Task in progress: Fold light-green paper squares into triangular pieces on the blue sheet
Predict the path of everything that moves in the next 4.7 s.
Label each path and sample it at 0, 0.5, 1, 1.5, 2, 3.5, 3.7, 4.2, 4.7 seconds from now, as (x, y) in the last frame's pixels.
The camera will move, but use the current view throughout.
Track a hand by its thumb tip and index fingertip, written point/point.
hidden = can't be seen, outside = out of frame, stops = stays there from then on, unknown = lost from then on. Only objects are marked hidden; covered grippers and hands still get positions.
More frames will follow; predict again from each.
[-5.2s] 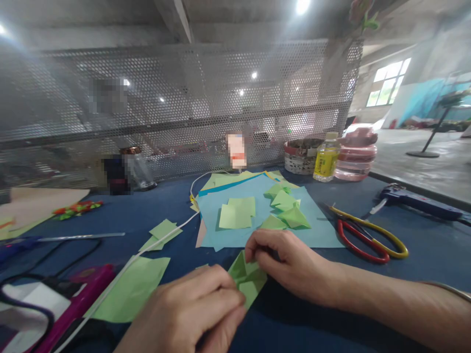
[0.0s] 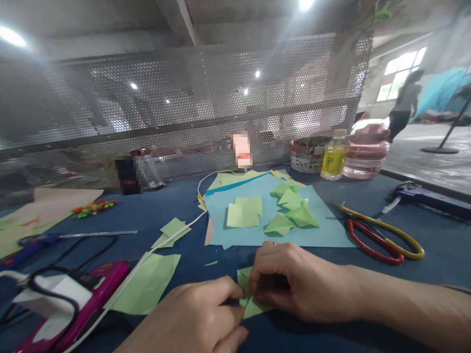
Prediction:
light-green folded paper square: (250, 292) (250, 291) (250, 290) (250, 288) (253, 289) (257, 293) (258, 294) (259, 295) (255, 292)
right hand: (267, 294)/(258, 302) (269, 293)/(264, 314) (271, 291)/(266, 312) (271, 294)/(258, 309) (283, 296)/(265, 317) (277, 290)/(265, 299) (277, 293)/(266, 302) (280, 291)/(263, 302) (276, 298)/(265, 304)

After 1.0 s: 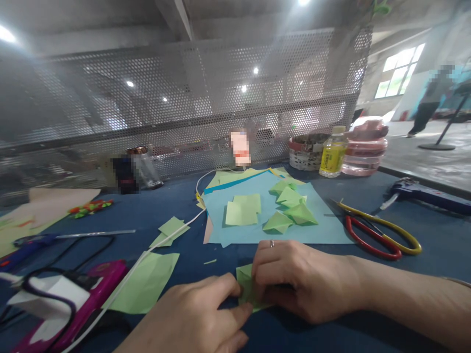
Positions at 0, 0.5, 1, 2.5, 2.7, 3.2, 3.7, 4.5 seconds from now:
light-green folded paper square: (249, 287) (248, 286) (251, 287) (255, 290) (256, 291) (258, 292) (254, 290) (251, 286)
left hand: (230, 325)/(243, 325) (228, 324)/(242, 326) (238, 322)/(244, 320) (238, 308)/(252, 301) (240, 309)/(252, 310) (240, 304)/(252, 314) (238, 287)/(252, 303) unknown
right hand: (269, 289)/(264, 309) (269, 291)/(257, 306) (281, 293)/(264, 314) (275, 287)/(263, 296) (276, 290)/(265, 299) (278, 288)/(262, 299) (274, 295)/(264, 302) (279, 289)/(267, 308)

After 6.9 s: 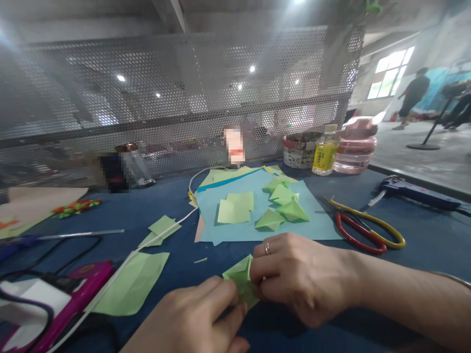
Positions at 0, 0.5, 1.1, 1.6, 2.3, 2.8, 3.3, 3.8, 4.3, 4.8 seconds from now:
right hand: (277, 292)/(270, 302) (264, 269)/(257, 283) (256, 274)/(253, 284) (268, 267)/(261, 288) (270, 268)/(265, 290) (280, 277)/(257, 296) (278, 280)/(270, 293) (265, 256)/(255, 268) (262, 278)/(255, 288) (263, 274)/(256, 289)

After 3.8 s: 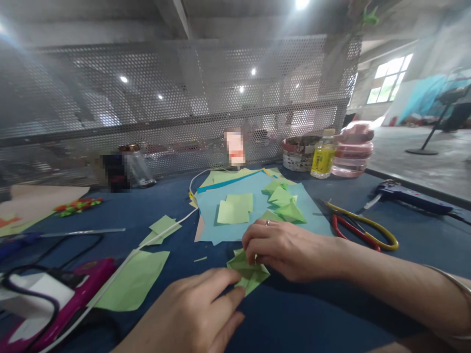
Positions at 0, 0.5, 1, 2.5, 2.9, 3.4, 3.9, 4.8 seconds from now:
left hand: (232, 306)/(251, 296) (235, 304)/(246, 302) (234, 307)/(251, 297) (240, 301)/(252, 291) (240, 308)/(254, 293) (241, 303)/(252, 295) (238, 307)/(247, 306) (224, 267)/(241, 267)
right hand: (263, 255)/(252, 267) (259, 276)/(252, 286) (260, 272)/(253, 286) (263, 274)/(256, 287) (265, 273)/(257, 288) (274, 275)/(260, 292) (270, 284)/(273, 295) (252, 238)/(264, 251)

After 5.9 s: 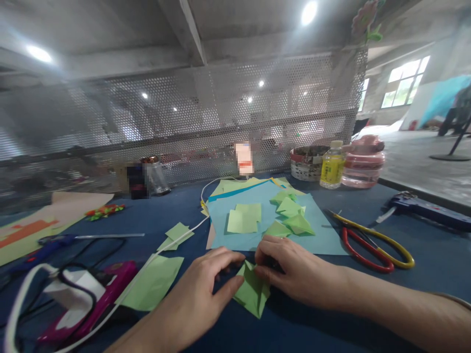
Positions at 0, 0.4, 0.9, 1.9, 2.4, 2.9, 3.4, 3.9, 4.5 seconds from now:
light-green folded paper square: (252, 289) (252, 282) (248, 275) (246, 272) (247, 272) (247, 272) (246, 272) (244, 266) (246, 264)
left hand: (243, 274)/(251, 262) (241, 271)/(244, 273) (236, 266)/(240, 277) (236, 277)/(236, 292) (234, 276)/(239, 274) (237, 276)/(240, 272) (238, 275)/(237, 287) (234, 266)/(235, 279) (236, 268)/(234, 284)
right hand: (260, 269)/(263, 271) (260, 264)/(259, 266) (256, 263)/(248, 262) (258, 271)/(257, 278) (257, 269)/(254, 263) (258, 270)/(256, 267) (255, 276)/(252, 270) (255, 270)/(255, 271) (262, 267)/(259, 271)

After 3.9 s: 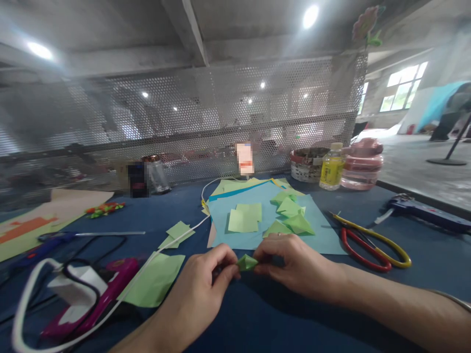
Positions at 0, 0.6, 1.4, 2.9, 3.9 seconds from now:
light-green folded paper square: (247, 263) (248, 262) (248, 260) (246, 290) (252, 281)
left hand: (236, 263)/(237, 276) (238, 265)/(236, 281) (236, 265)/(224, 282) (247, 288)/(237, 302) (238, 283)/(246, 276)
right hand: (257, 268)/(256, 269) (263, 264)/(261, 269) (258, 263)/(262, 267) (253, 295)/(257, 298) (263, 277)/(258, 275)

